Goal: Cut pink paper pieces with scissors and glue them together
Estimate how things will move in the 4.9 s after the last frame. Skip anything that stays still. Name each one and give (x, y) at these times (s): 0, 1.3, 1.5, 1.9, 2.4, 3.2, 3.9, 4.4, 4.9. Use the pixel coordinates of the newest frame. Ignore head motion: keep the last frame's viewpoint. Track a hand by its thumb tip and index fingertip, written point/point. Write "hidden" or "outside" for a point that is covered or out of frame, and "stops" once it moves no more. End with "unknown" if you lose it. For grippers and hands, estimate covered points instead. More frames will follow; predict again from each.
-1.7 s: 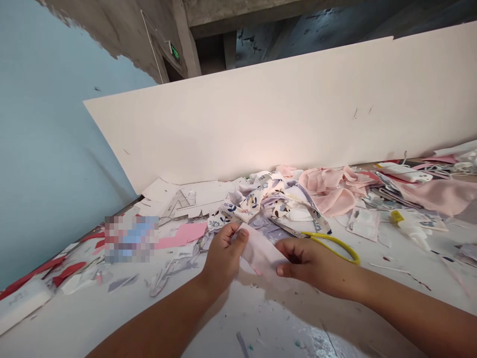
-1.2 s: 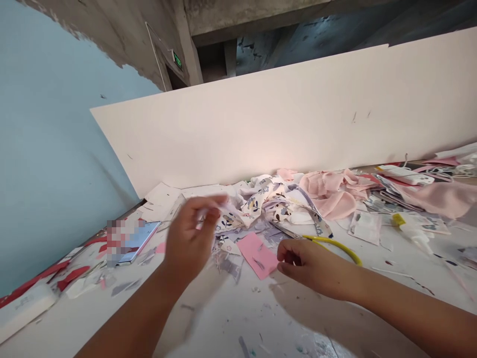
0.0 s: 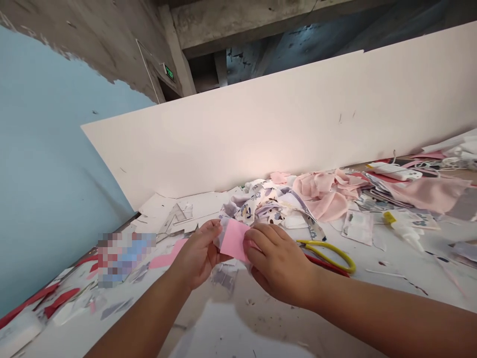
pink paper rectangle: (236, 241) (245, 248) (244, 246) (244, 246) (244, 246) (246, 249) (247, 245) stops
pale lavender fabric piece: (222, 233) (247, 232) (249, 230) (265, 235) (266, 237) (267, 236) (268, 234) (268, 233) (219, 241)
left hand: (226, 227)/(228, 225) (235, 245)/(227, 235) (234, 246)/(229, 240) (235, 248)/(228, 242) (235, 250)/(227, 240) (237, 257)/(227, 239) (234, 248)/(227, 244) (233, 247)/(224, 246) (231, 245)/(222, 243)
right hand: (255, 262)/(247, 258) (258, 241)/(263, 239) (259, 235)/(263, 239) (255, 241)/(256, 239) (255, 245)/(257, 238) (259, 248)/(260, 243) (260, 244)/(263, 240) (260, 242)/(264, 239) (260, 237)/(267, 237)

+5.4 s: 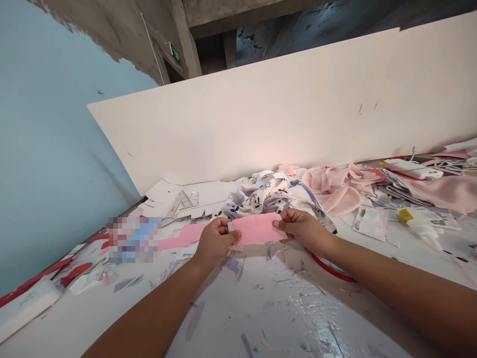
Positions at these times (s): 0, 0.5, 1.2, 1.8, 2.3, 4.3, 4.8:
pink paper rectangle: (257, 229) (257, 228) (261, 242) (250, 231) (246, 226) (231, 219) (231, 219)
pale lavender fabric piece: (231, 227) (231, 225) (237, 232) (247, 239) (257, 246) stops
red and yellow scissors: (322, 262) (322, 262) (322, 262) (322, 262) (314, 242) (307, 226) (303, 239)
left hand: (241, 232)/(233, 229) (240, 229)/(233, 230) (244, 236)/(240, 232) (250, 235)/(252, 247) (242, 228)/(245, 246) (231, 224)/(233, 232) (231, 225)/(233, 234)
right hand: (273, 225)/(283, 223) (274, 222)/(284, 224) (273, 231)/(279, 236) (268, 222)/(273, 232) (329, 254)/(325, 245) (299, 243)/(313, 226) (299, 255)/(310, 238)

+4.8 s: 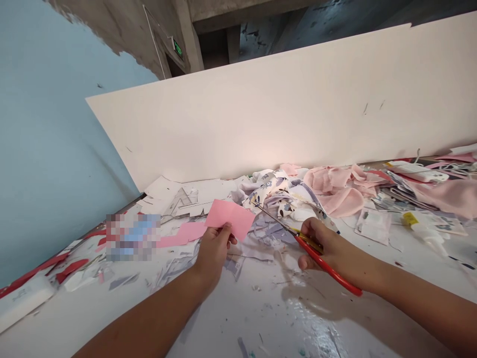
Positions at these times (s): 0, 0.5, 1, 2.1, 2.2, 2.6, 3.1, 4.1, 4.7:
pink paper rectangle: (230, 219) (230, 219) (236, 223) (241, 226) (240, 226) (241, 227) (242, 226) (240, 225) (249, 235)
red and yellow scissors: (304, 242) (300, 244) (296, 248) stops
left hand: (230, 224)/(232, 234) (229, 224)/(231, 235) (238, 229)/(239, 241) (239, 229)/(243, 244) (240, 229)/(244, 244) (240, 229)/(244, 245) (239, 229)/(241, 244) (234, 226)/(236, 244) (242, 231)/(243, 253)
right hand: (300, 258)/(311, 240) (300, 288)/(303, 250) (297, 286)/(303, 251) (299, 282)/(305, 251) (300, 281)/(305, 251) (302, 268)/(312, 252) (302, 260)/(314, 254) (297, 264)/(309, 257) (296, 265)/(307, 257)

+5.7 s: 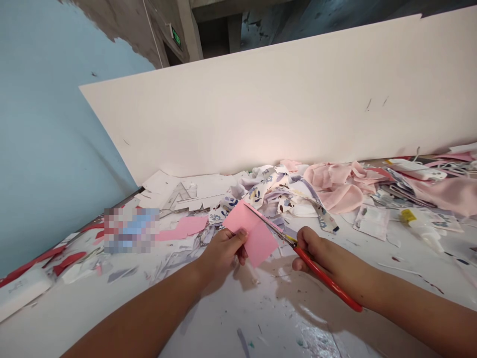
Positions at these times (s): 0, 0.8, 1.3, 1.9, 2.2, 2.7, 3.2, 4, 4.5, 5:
pink paper rectangle: (251, 233) (252, 236) (259, 247) (260, 249) (259, 249) (257, 237) (253, 234) (269, 244) (271, 222) (261, 276)
pale lavender fabric piece: (259, 245) (259, 245) (259, 245) (259, 245) (259, 245) (259, 245) (259, 245) (259, 245) (259, 245) (249, 235)
red and yellow scissors: (297, 249) (297, 248) (296, 249) (295, 250) (296, 250) (299, 235) (333, 236) stops
left hand: (246, 229)/(245, 255) (247, 231)/(246, 255) (254, 240)/(250, 260) (257, 242)/(252, 263) (255, 242)/(251, 263) (247, 231)/(246, 257) (249, 241)/(253, 221) (248, 235)/(245, 242) (238, 237)/(231, 230) (233, 229)/(237, 225)
right hand: (298, 258)/(310, 257) (298, 264)/(302, 250) (295, 264)/(300, 252) (293, 267)/(303, 256) (295, 266)/(304, 257) (300, 239)/(310, 234) (293, 249)/(289, 238) (283, 239)/(285, 244) (290, 217)/(292, 226) (271, 249)/(262, 253)

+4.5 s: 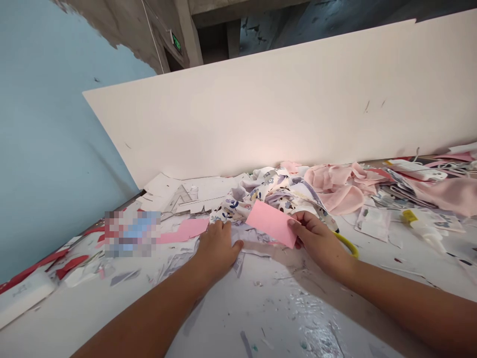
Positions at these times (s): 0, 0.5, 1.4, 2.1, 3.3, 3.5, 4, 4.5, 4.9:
pink paper rectangle: (272, 224) (263, 278) (278, 256) (270, 269) (266, 241) stops
pale lavender fabric piece: (250, 240) (249, 238) (248, 232) (253, 239) (261, 226) (261, 226) (264, 227) (259, 226) (239, 233)
left hand: (239, 239)/(233, 232) (235, 232)/(239, 227) (229, 227)/(230, 223) (247, 239)/(241, 229) (251, 234)/(239, 219) (249, 235)/(238, 222) (250, 233)/(240, 221) (251, 235)/(247, 232) (255, 238)/(249, 227)
right hand: (291, 219)/(294, 228) (273, 251)/(264, 255) (292, 235)/(299, 244) (278, 247)/(282, 248) (280, 236)/(281, 228) (283, 233)/(286, 231) (285, 232)/(288, 217) (284, 231)/(291, 231) (283, 231)/(289, 231)

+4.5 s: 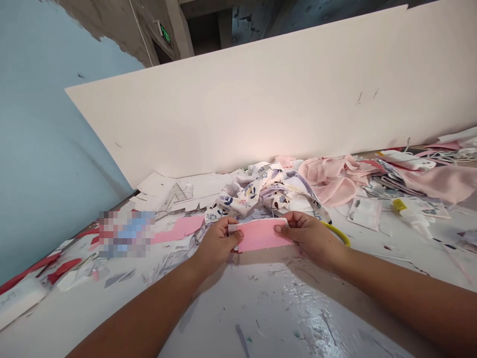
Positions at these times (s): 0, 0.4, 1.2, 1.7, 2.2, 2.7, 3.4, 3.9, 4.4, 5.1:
pink paper rectangle: (263, 235) (262, 235) (262, 235) (262, 236) (263, 241) (259, 275) (256, 261) (251, 248) (241, 233) (244, 239)
pale lavender fabric piece: (253, 222) (233, 229) (235, 229) (234, 230) (236, 251) (232, 298) (236, 285) (261, 219) (237, 261) (250, 207)
red and yellow scissors: (328, 230) (328, 230) (328, 230) (328, 230) (328, 230) (328, 230) (328, 230) (306, 231) (314, 193) (303, 208)
left hand: (245, 231)/(241, 228) (248, 233)/(243, 223) (248, 234)/(245, 226) (247, 235)/(247, 229) (243, 241)/(245, 236) (261, 269)/(253, 266) (259, 254)/(260, 255) (251, 241)/(256, 226) (241, 227)/(241, 214) (243, 229)/(246, 215)
right hand: (277, 225)/(284, 225) (276, 225)/(283, 225) (276, 228)/(282, 225) (275, 231)/(280, 225) (276, 233)/(286, 229) (269, 255)/(273, 245) (287, 227)/(284, 227) (318, 241)/(317, 232) (306, 201)/(323, 191) (299, 223)/(312, 204)

